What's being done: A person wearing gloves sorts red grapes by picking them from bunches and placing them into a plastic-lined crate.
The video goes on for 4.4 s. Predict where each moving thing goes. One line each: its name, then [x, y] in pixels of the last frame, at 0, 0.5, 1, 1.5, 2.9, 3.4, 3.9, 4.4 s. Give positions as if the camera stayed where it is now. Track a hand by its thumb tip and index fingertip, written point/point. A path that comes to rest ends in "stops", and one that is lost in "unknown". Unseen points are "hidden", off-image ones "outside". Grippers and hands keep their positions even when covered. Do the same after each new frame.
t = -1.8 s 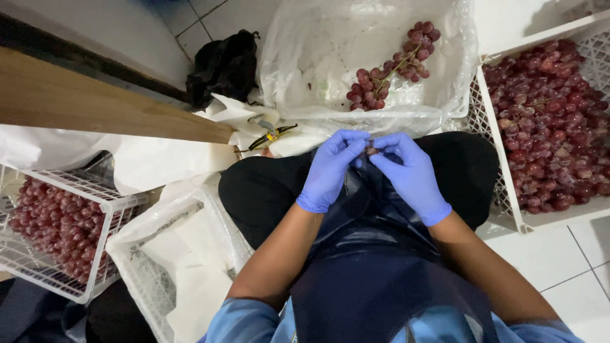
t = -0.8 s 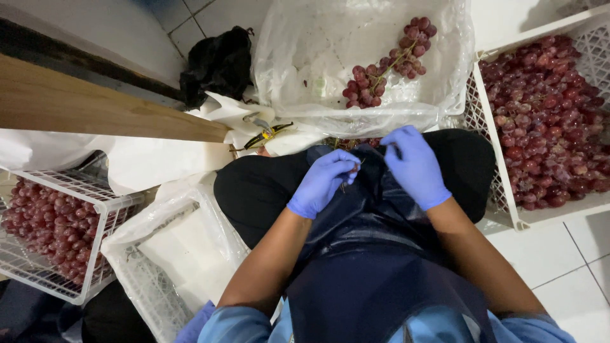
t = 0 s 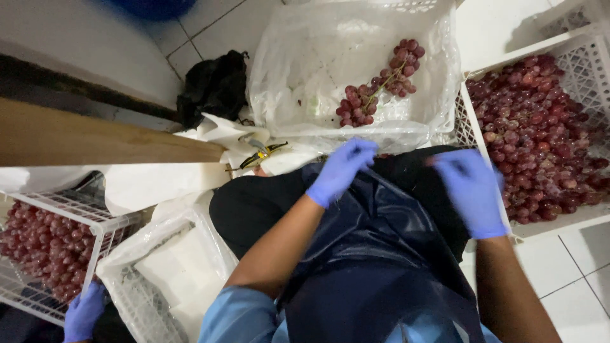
red grape bunch with long green stem: [376, 91] [383, 84] [373, 78] [379, 78] [259, 160] stops
left hand: [367, 155]/[375, 149] [364, 101]/[361, 99] [356, 105]/[350, 102] [358, 100]/[359, 93] [365, 157]/[364, 142] [300, 186]/[298, 177] [258, 271]/[239, 251] [256, 309]/[239, 289]
right hand: [440, 164]/[436, 161] [421, 109]/[416, 106] [367, 103]/[372, 101] [392, 92]/[395, 90] [403, 164]/[404, 175] [362, 146]/[355, 142] [196, 248]/[187, 242] [189, 238]/[193, 235]

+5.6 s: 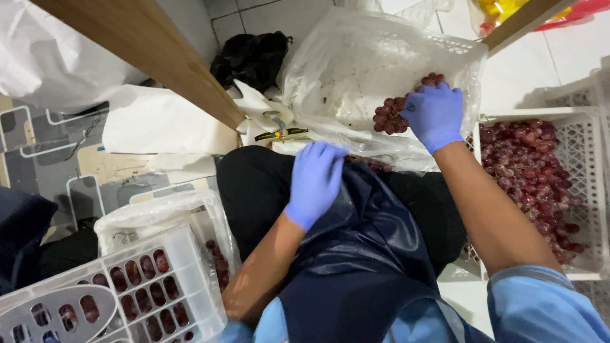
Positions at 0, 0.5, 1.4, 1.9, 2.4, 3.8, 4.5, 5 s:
red grape bunch with long green stem: [396, 112] [414, 118] [424, 126] [386, 119] [373, 111] stops
small red grape cluster: hidden hidden hidden [446, 141] [446, 166] [420, 221] [406, 252] [407, 224]
left hand: [344, 161]/[347, 157] [406, 131]/[400, 122] [418, 121]/[406, 126] [396, 109]/[392, 108] [436, 140]/[438, 131] [432, 216]/[425, 215] [415, 257]/[419, 251] [420, 204]/[419, 216]
right hand: [410, 104]/[410, 107] [413, 124]/[419, 122] [411, 134]/[417, 123] [454, 137]/[452, 131] [461, 164]/[458, 157] [444, 223]/[446, 216] [429, 252]/[426, 260] [501, 226]/[497, 222]

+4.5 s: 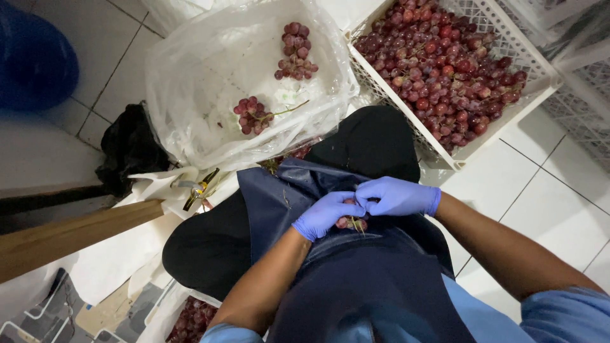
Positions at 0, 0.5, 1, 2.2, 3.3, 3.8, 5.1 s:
small red grape cluster: [352, 219] [336, 194] [333, 169] [331, 181] [320, 207] [321, 207] [309, 210]
left hand: [363, 216]/[366, 207] [333, 170]/[342, 179] [315, 136]/[320, 171] [330, 191]/[331, 172] [317, 192]/[317, 197] [322, 201]/[324, 205] [295, 169]/[300, 149]
right hand: [368, 205]/[370, 214] [409, 134]/[405, 132] [359, 159]/[356, 152] [341, 177]/[341, 176] [323, 197]/[317, 180] [326, 188]/[328, 193] [394, 118]/[382, 121]

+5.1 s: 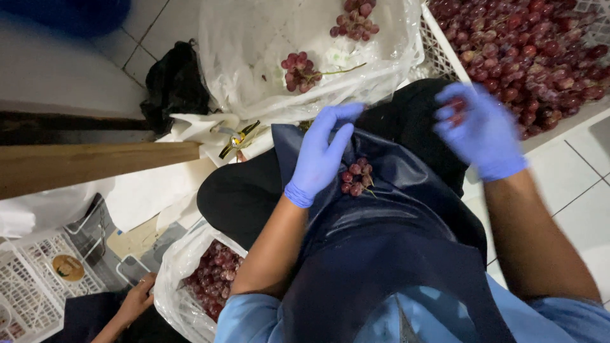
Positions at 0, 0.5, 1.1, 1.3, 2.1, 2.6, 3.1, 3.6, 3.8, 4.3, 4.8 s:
small red grape cluster: [356, 177] [365, 178] [354, 187] [354, 187] [370, 174] [371, 131] [371, 136] [355, 159] [352, 158] [359, 138] [374, 135]
left hand: [349, 132]/[358, 111] [368, 165]/[365, 165] [363, 136]/[373, 130] [362, 138]/[370, 118] [369, 175]/[368, 177] [364, 116]/[367, 112] [364, 131]/[359, 120] [367, 154]/[368, 141] [359, 148]/[360, 131] [371, 142]/[368, 91] [381, 130]/[376, 123]
right hand: [471, 88]/[455, 90] [489, 93]/[484, 78] [391, 113]/[366, 106] [417, 101]/[395, 98] outside [397, 118]/[382, 93] [364, 151]/[371, 124] [398, 135]/[397, 133] [478, 79]/[468, 69] [372, 143]/[378, 138] [381, 119]/[378, 123]

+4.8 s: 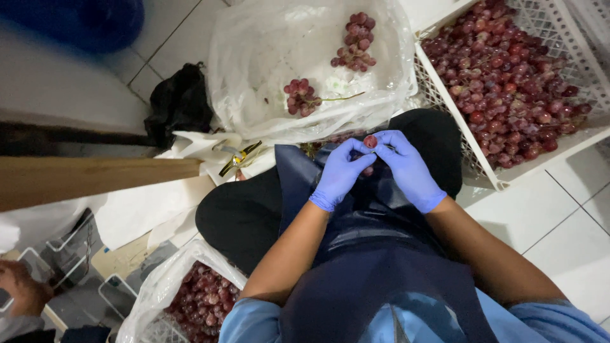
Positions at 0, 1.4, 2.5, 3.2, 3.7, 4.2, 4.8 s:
red grape bunch with long green stem: [301, 97] [301, 97] [301, 97] [301, 97] [307, 94] [293, 82] [300, 141]
small red grape cluster: [368, 162] [371, 161] [333, 194] hidden hidden hidden hidden
left hand: [373, 157]/[369, 151] [370, 147]/[370, 150] [338, 183]/[342, 190] [367, 162]/[373, 138] [310, 95]/[307, 95] [290, 75]/[283, 69] [296, 123]/[291, 115]
right hand: [374, 148]/[372, 151] [376, 162]/[367, 164] [334, 186]/[335, 185] [373, 132]/[357, 137] [473, 74]/[482, 54] [313, 69]/[299, 44] [306, 123]/[311, 127]

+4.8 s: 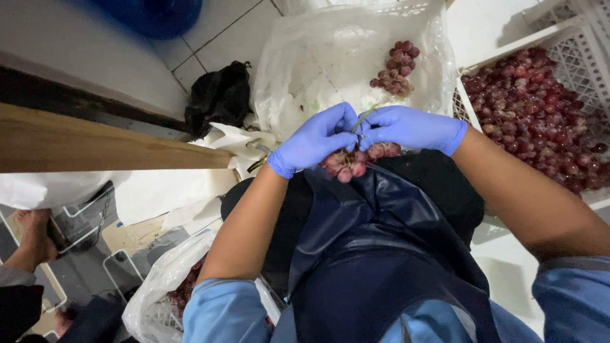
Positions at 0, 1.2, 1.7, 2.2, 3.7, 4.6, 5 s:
red grape bunch with long green stem: [355, 158] [370, 151] [372, 158] [353, 180] [362, 197] [372, 188] [368, 194]
left hand: [357, 140]/[354, 133] [374, 131]/[362, 129] [364, 145]/[370, 140] [352, 165]/[351, 169] [364, 175]/[364, 182] [368, 158]/[369, 167] [369, 162]/[368, 170]
right hand: [363, 142]/[366, 147] [363, 158]/[370, 134] [379, 136]/[378, 142] [427, 123]/[423, 130] [378, 163]/[356, 140] [404, 152]/[394, 137] [376, 171]/[374, 166]

